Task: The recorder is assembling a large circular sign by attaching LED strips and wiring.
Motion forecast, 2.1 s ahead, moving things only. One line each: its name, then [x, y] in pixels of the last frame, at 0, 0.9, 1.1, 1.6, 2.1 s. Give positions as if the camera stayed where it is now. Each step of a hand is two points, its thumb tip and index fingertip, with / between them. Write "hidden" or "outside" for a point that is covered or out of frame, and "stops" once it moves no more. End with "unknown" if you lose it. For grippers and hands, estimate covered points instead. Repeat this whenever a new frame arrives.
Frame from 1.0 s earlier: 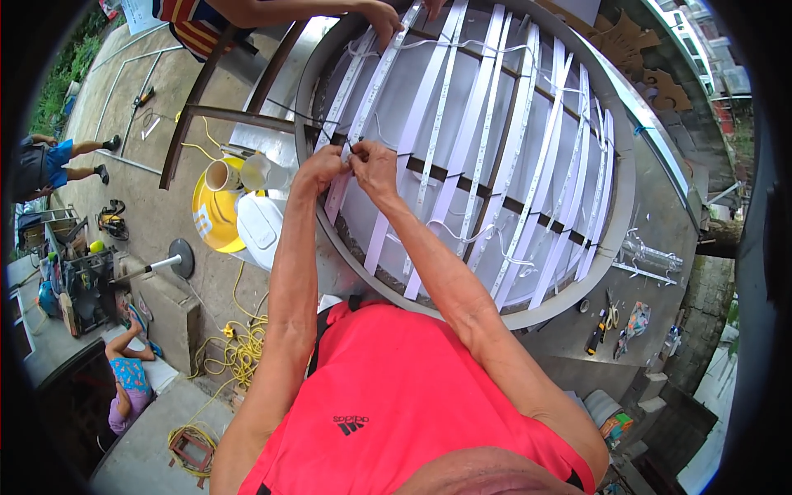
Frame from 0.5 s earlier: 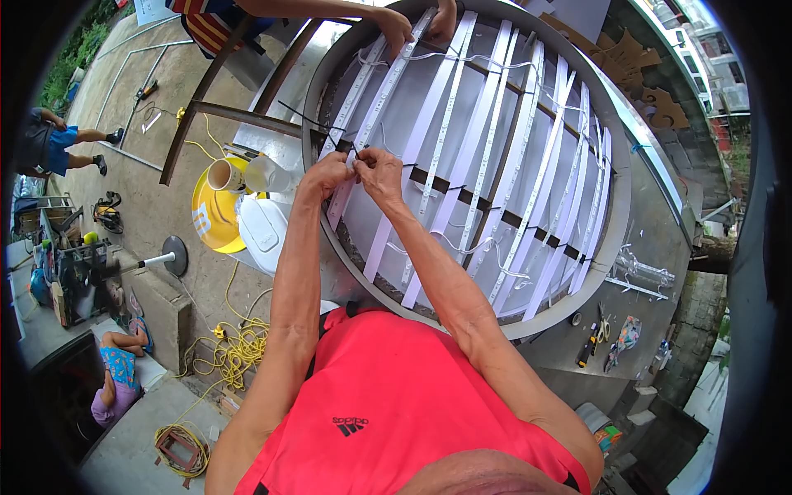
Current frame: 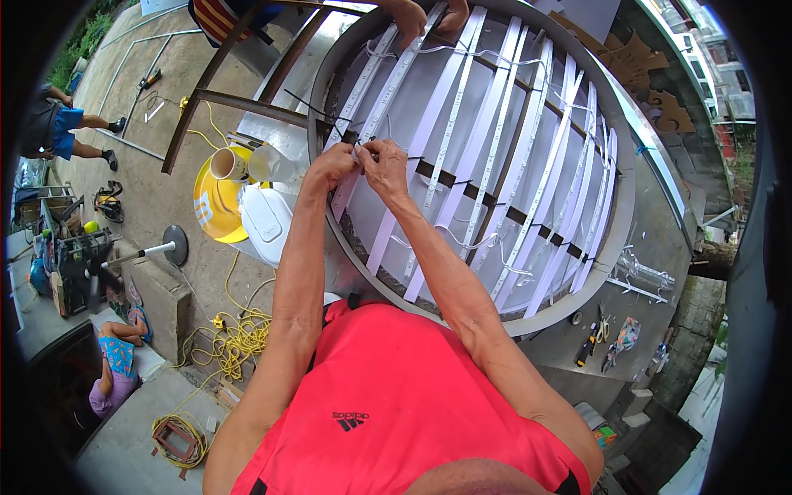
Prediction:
right hand: [365, 149]/[369, 146] [394, 75]/[400, 57] unknown

